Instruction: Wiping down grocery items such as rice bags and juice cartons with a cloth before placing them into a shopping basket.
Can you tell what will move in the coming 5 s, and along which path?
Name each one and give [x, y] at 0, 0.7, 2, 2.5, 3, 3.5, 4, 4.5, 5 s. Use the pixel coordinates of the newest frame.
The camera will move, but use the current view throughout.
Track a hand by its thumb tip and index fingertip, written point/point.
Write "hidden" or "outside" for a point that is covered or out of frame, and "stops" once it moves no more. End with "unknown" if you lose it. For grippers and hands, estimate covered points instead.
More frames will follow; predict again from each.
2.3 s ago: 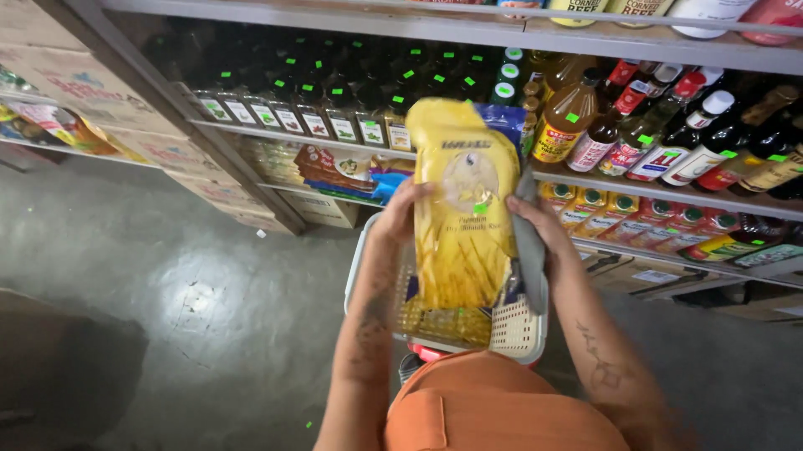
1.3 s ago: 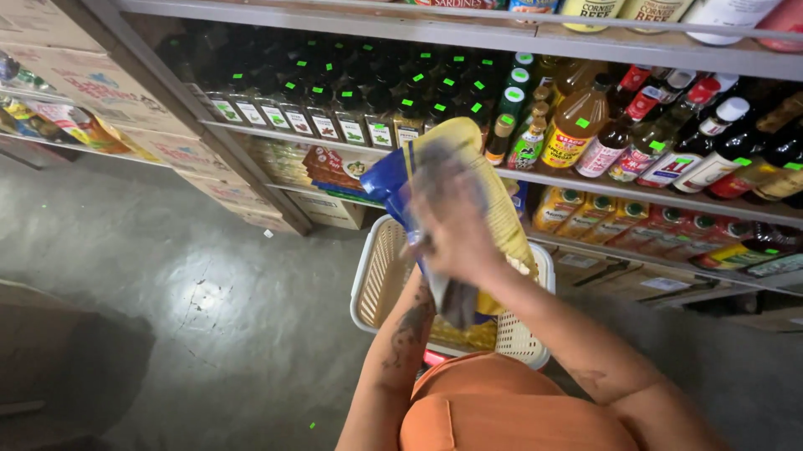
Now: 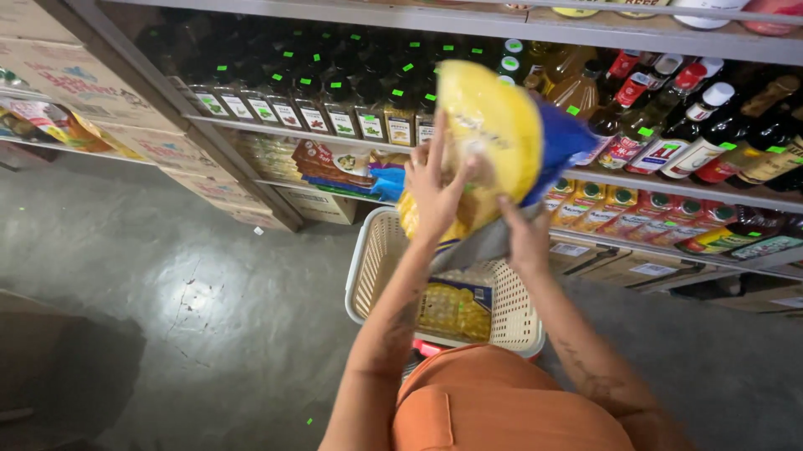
yellow and blue Kohaku rice bag: [492, 153] [445, 210] [452, 234] [458, 257] [444, 237] [454, 257] [429, 222] [449, 219] [481, 253]
grey cloth: [477, 247] [467, 226] [522, 307] [500, 309] [481, 240] [444, 262] [464, 253] [421, 262] [522, 327]
left hand: [461, 162]/[430, 122] [436, 188]/[469, 170] [409, 224]/[448, 223] [415, 238]/[439, 235] [412, 232]/[442, 229] [394, 235]/[425, 233] [382, 247]/[415, 246] [408, 243]/[448, 243] [433, 241]/[477, 241]
right hand: [499, 199]/[506, 179] [467, 270]/[457, 226] [496, 258]/[487, 242] [500, 254]/[491, 253] [461, 288]/[466, 248] [420, 240]/[434, 202] [442, 267]/[461, 227] [413, 297]/[406, 260] [517, 299]/[513, 273]

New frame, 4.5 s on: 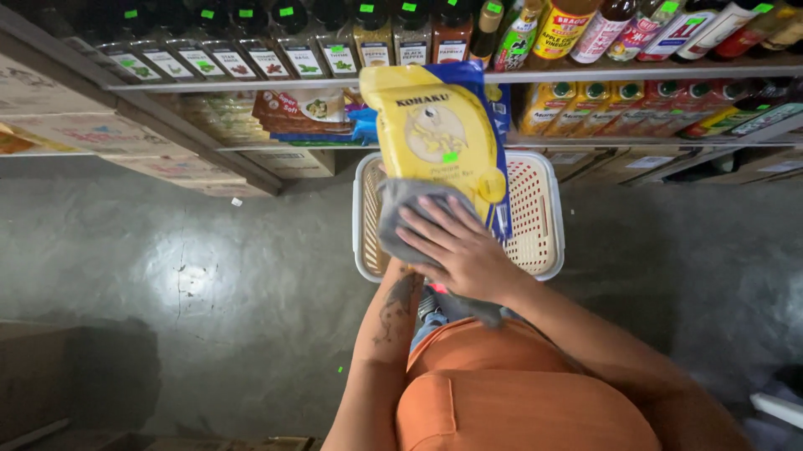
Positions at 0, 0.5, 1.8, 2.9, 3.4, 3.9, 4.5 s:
yellow and blue Kohaku rice bag: [439, 163] [483, 196] [497, 190] [417, 186] [440, 203] [465, 216] [466, 155]
grey cloth: [420, 223] [541, 271] [626, 200] [425, 109] [520, 253] [469, 222] [439, 201]
left hand: [397, 199]/[442, 191] [426, 193]/[475, 183] [419, 173]/[488, 142] [326, 169]/[376, 117] [411, 179]/[417, 174] [433, 194]/[471, 196] [419, 185]/[444, 167]
right hand: [417, 265]/[402, 224] [532, 242]/[521, 212] [618, 203]/[606, 179] [417, 166]/[431, 117] [494, 228]/[483, 214] [454, 233]/[452, 215] [442, 233]/[428, 173]

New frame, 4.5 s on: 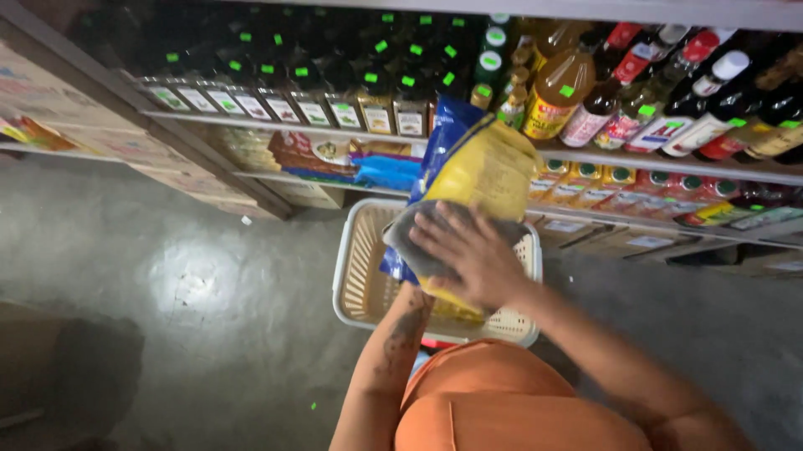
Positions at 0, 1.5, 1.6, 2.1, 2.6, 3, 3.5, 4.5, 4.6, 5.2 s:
yellow and blue Kohaku rice bag: [467, 200] [466, 281] [466, 281] [485, 223] [491, 173] [483, 190] [485, 183] [516, 158] stops
yellow and blue Kohaku rice bag: [458, 313] [458, 313] [458, 313] [458, 313] [458, 313] [458, 313] [458, 313] [438, 247] stops
grey cloth: [433, 238] [518, 326] [511, 329] [530, 276] [521, 180] [504, 189] [512, 175] [480, 267] [479, 267] [470, 293]
left hand: [420, 222]/[446, 209] [453, 280]/[456, 276] [458, 280]/[459, 274] [471, 221]/[472, 211] [465, 142]/[465, 140] [473, 141]/[468, 141] [482, 149]/[475, 147] [411, 269]/[407, 265] [414, 271]/[412, 268] [442, 282]/[446, 281]
right hand: [433, 267]/[426, 213] [495, 290]/[489, 277] [503, 303]/[490, 279] [510, 225]/[510, 220] [518, 138]/[517, 134] [510, 144]/[520, 135] [488, 152]/[494, 135] [485, 268]/[480, 244] [475, 267]/[477, 246] [463, 279]/[468, 257]

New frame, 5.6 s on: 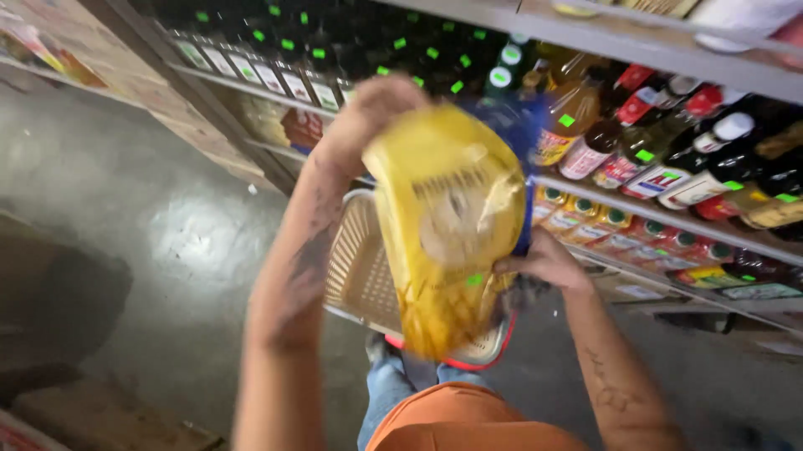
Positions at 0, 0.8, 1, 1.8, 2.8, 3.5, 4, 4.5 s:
yellow and blue Kohaku rice bag: [454, 225] [453, 170] [454, 176] [456, 218] hidden [583, 169] [488, 173] [486, 197]
grey cloth: [524, 291] [570, 262] [484, 203] [525, 169] [524, 158] [592, 230] [518, 200] [451, 220]
left hand: [421, 150]/[431, 140] [388, 200]/[427, 192] [384, 195]/[424, 189] [356, 201]/[394, 199] unknown
right hand: [496, 264]/[493, 238] [546, 208]/[543, 197] [521, 224]/[501, 203] [441, 121]/[438, 78] [517, 165]/[529, 141] [579, 165]/[571, 159] [494, 253]/[515, 210] [460, 263]/[449, 215]

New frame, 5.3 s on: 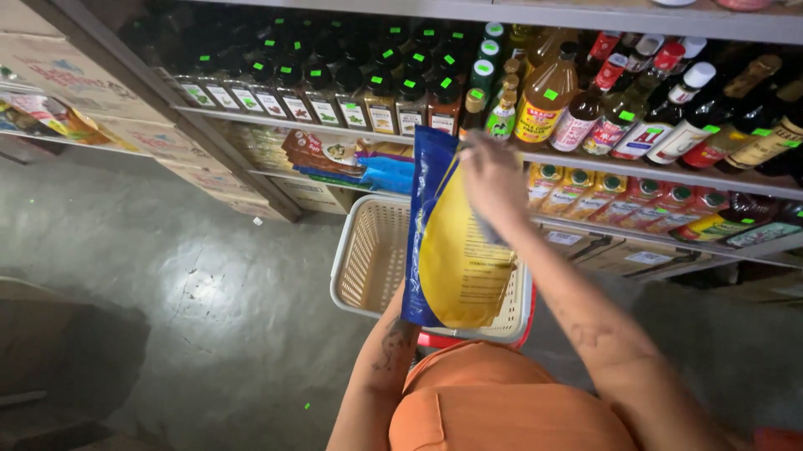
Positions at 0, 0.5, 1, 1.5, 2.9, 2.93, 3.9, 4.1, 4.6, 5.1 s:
yellow and blue Kohaku rice bag: [462, 228] [440, 216] [435, 212] [434, 207] [444, 229] [441, 225] [439, 233] [439, 251] [438, 242] [440, 244]
grey cloth: [487, 188] [445, 193] [425, 236] [460, 194] [419, 210] [405, 229] [485, 256] [493, 257] [518, 245] [511, 247]
left hand: [412, 226]/[423, 202] [412, 241]/[416, 213] [439, 236]/[434, 203] [468, 205]/[456, 165] [407, 224]/[433, 210] [407, 224]/[433, 210] [435, 222]/[430, 205] [449, 220]/[440, 212] [426, 209]/[421, 211] [384, 205]/[385, 211]
right hand: [465, 149]/[465, 133] [437, 238]/[431, 212] [409, 261]/[404, 226] [428, 243]/[449, 190] [425, 216]/[412, 190] [424, 232]/[408, 207] [453, 221]/[458, 201] [466, 223]/[470, 201] [500, 253]/[493, 219] [499, 246]/[496, 235]

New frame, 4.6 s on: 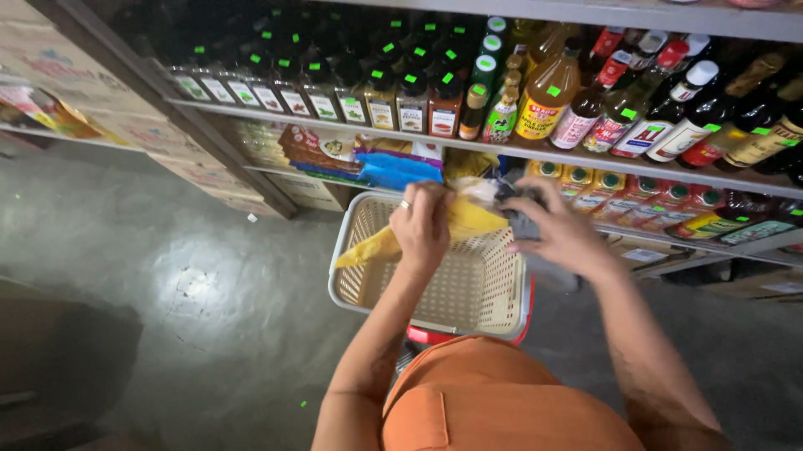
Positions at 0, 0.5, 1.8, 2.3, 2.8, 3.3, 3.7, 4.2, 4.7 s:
yellow and blue Kohaku rice bag: [452, 223] [452, 226] [472, 244] [443, 215] [453, 191] [458, 214] [462, 227] [449, 215] [444, 202]
grey cloth: [533, 228] [526, 230] [530, 254] [492, 211] [436, 224] [444, 222] [461, 152] [420, 168] [426, 140]
left hand: [442, 187]/[437, 189] [396, 185]/[397, 191] [483, 224]/[489, 215] [385, 208]/[424, 203] [387, 192]/[425, 185] [360, 200]/[395, 191] [347, 207]/[384, 196] [346, 219]/[383, 205] [356, 212]/[394, 199]
right hand: [514, 236]/[509, 201] [513, 229]/[510, 218] [489, 252]/[502, 216] [480, 246]/[485, 243] [438, 288]/[423, 228] [403, 248]/[392, 215] [435, 128]/[445, 103] [407, 209]/[398, 179] [439, 183]/[423, 150]

